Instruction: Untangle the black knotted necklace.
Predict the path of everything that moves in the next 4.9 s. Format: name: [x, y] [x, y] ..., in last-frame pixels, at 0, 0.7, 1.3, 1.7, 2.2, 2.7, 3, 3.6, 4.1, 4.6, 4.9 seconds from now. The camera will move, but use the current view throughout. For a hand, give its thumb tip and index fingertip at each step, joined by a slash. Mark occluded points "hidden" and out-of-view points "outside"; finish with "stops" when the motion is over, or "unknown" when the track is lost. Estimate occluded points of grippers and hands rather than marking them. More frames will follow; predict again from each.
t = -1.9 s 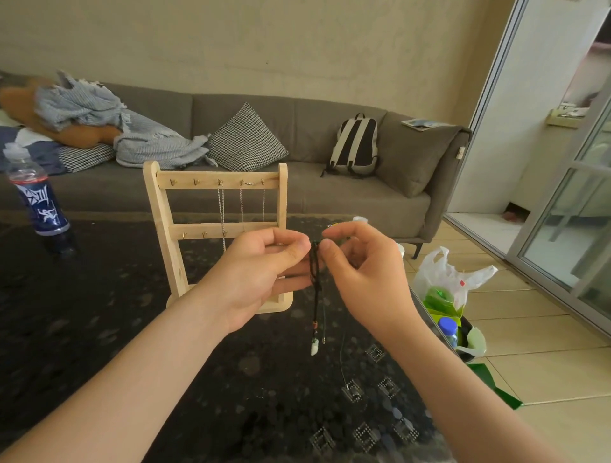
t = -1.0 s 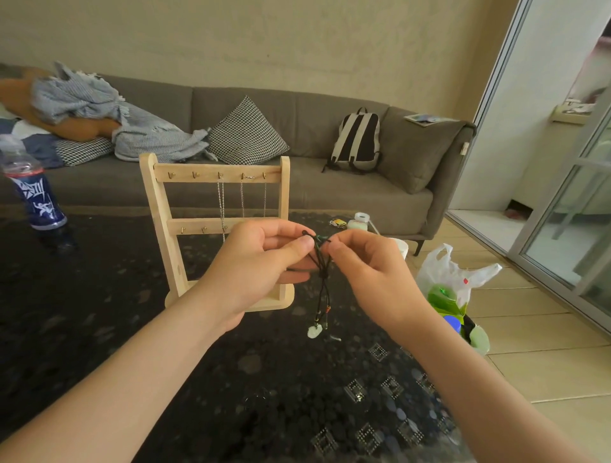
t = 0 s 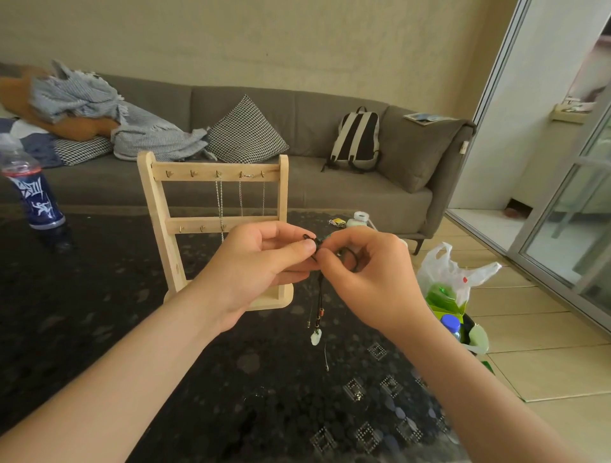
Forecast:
black cord necklace with pale jade pendant: [320, 291] [314, 292] [307, 304] [314, 298] [313, 302] [308, 302] [300, 307] [301, 318] [308, 309] [298, 320] [322, 323]
green cord necklace with ring pendant: [322, 310] [317, 292] [305, 323] [312, 320] [310, 322] [305, 324] [299, 325] [303, 317] [313, 284] [323, 279] [328, 286]
left hand: [308, 246]/[313, 243] [314, 253]/[316, 240] [311, 256]/[313, 253] [312, 259]/[319, 250] [316, 258]/[321, 255] [313, 250]/[317, 251] [306, 245]/[312, 251] [313, 272]/[317, 269] [305, 268]/[311, 273] [327, 296]/[326, 287] [318, 307]/[326, 283]
right hand: [323, 252]/[321, 257] [324, 254]/[320, 255] [325, 259]/[323, 264] [329, 257]/[321, 253] [335, 255]/[324, 246] [324, 252]/[320, 249] [316, 270]/[312, 273] [327, 250]/[339, 269] [333, 234]/[319, 228] [342, 246]/[323, 229] [374, 236]/[362, 221]

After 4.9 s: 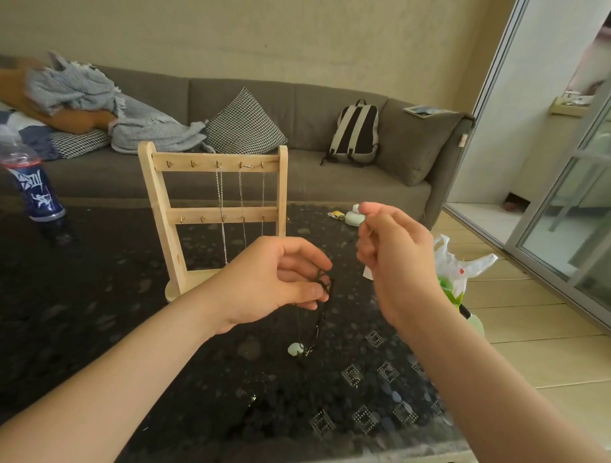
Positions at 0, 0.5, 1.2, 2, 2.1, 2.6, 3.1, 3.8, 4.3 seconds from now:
black cord necklace with pale jade pendant: [321, 310] [312, 308] [324, 306] [329, 334] [329, 339] [332, 352] stops
green cord necklace with ring pendant: [327, 274] [286, 317] [260, 326] [291, 207] [294, 207] [285, 226] [287, 373] [275, 412] [273, 378]
left hand: [317, 294]/[324, 271] [299, 258]/[308, 248] [294, 246]/[298, 246] [246, 193]/[260, 197] [249, 190]/[263, 195] [272, 225]/[283, 229] [264, 347]/[284, 349] [273, 346]/[260, 351] [289, 264]/[295, 262]
right hand: [372, 225]/[360, 211] [344, 260]/[341, 256] [325, 255]/[307, 253] [318, 306]/[305, 317] [311, 294]/[300, 307] [342, 241]/[358, 277] [330, 243]/[322, 243] [307, 277]/[302, 281] [315, 269]/[306, 270]

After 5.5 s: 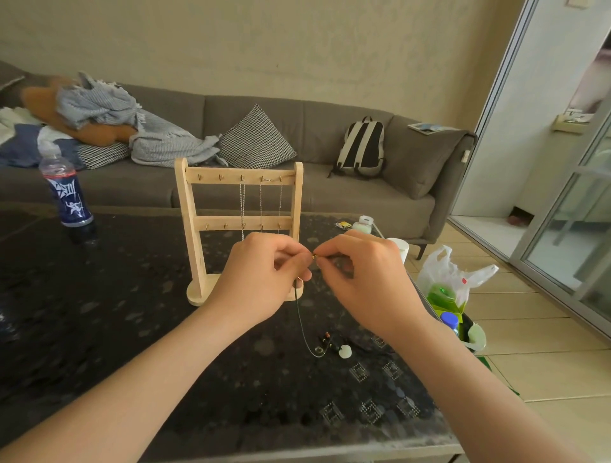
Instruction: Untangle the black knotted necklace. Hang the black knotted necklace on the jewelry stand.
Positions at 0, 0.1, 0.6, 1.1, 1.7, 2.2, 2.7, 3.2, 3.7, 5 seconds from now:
green cord necklace with ring pendant: [304, 329] [305, 328] [311, 324] [316, 319] [297, 324] [308, 329] [294, 323] [240, 278] [200, 236] [201, 207]
left hand: [308, 252]/[315, 260] [308, 250]/[316, 258] [308, 245]/[322, 251] [310, 249]/[319, 255] [311, 251]/[317, 246] [317, 252]/[320, 244] [310, 252]/[314, 243] [265, 222]/[267, 216] [231, 202]/[236, 197] [219, 196]/[215, 193]
right hand: [327, 259]/[318, 257] [327, 257]/[319, 256] [322, 254]/[318, 251] [327, 257]/[321, 255] [323, 249]/[320, 265] [325, 250]/[326, 265] [320, 249]/[316, 265] [281, 223]/[279, 225] [253, 207]/[250, 207] [232, 212]/[230, 208]

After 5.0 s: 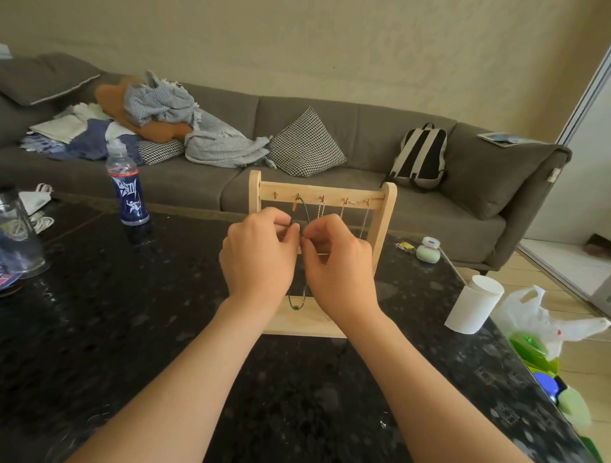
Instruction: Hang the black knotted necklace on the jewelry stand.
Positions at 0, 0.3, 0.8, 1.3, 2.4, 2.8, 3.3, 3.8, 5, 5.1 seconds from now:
black cord necklace with pale jade pendant: [414, 407] [414, 407] [414, 407] [388, 387] [345, 318] [365, 343] [385, 373] [411, 362] [409, 404] [410, 404]
green cord necklace with ring pendant: [303, 253] [332, 269] stops
left hand: [294, 218]/[289, 214] [291, 222]/[279, 217] [385, 319]/[382, 325] [387, 409]/[399, 381] [378, 283]/[377, 330] [362, 272]/[397, 291] [364, 311]/[365, 335] [359, 287]/[370, 305] [402, 293]/[400, 294] [402, 292]/[400, 295]
right hand: [307, 238]/[306, 233] [337, 256]/[330, 248] [417, 382]/[419, 371] [409, 406]/[426, 419] [403, 323]/[401, 338] [411, 367]/[425, 388] [409, 313]/[395, 316] [418, 304]/[410, 309] [415, 298]/[400, 307] [415, 298]/[404, 308]

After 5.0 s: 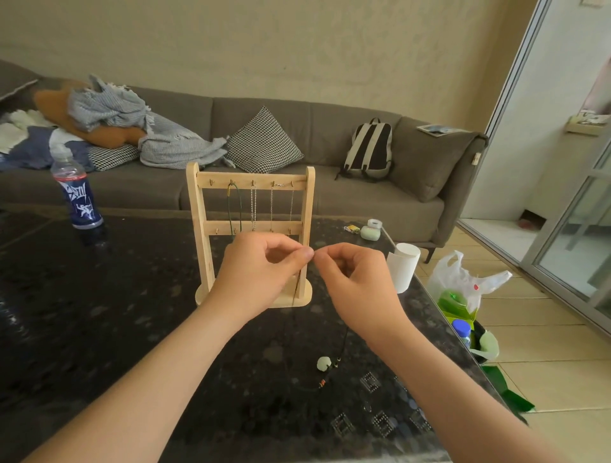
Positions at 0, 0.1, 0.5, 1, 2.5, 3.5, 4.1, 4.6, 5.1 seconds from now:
black cord necklace with pale jade pendant: [334, 344] [336, 344] [335, 354] [339, 325] [303, 345] [318, 338] [314, 329] [323, 337] [345, 353]
left hand: [311, 249]/[312, 251] [312, 249]/[313, 252] [310, 254]/[312, 261] [305, 243]/[317, 260] [316, 275]/[315, 274] [316, 272]/[328, 273] [319, 253]/[324, 252] [322, 261]/[324, 264] [317, 273]/[314, 282]
right hand: [322, 252]/[311, 260] [324, 253]/[315, 262] [324, 257]/[319, 265] [322, 251]/[317, 266] [321, 277]/[316, 278] [329, 269]/[329, 274] [332, 262]/[324, 264] [331, 263]/[325, 278] [327, 275]/[322, 283]

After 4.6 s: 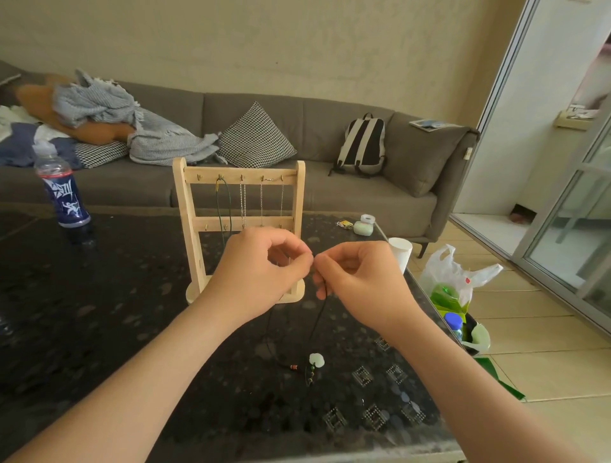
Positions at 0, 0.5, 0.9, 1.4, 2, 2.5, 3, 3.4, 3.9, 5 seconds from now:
black cord necklace with pale jade pendant: [313, 332] [335, 348] [330, 341] [338, 343] [331, 347] [338, 323] [340, 324] [346, 323] [347, 318] [327, 346]
left hand: [311, 256]/[314, 259] [307, 268]/[304, 277] [308, 266]/[309, 271] [314, 264]/[313, 267] [307, 250]/[320, 263] [311, 250]/[319, 261] [309, 243]/[318, 250] [306, 240]/[317, 246] [300, 230]/[315, 246] [314, 246]/[315, 248]
right hand: [321, 257]/[315, 273] [317, 270]/[312, 278] [316, 271]/[308, 273] [320, 271]/[316, 274] [319, 259]/[318, 254] [333, 241]/[324, 244] [331, 244]/[319, 246] [329, 242]/[323, 251] [348, 237]/[343, 249] [325, 248]/[323, 262]

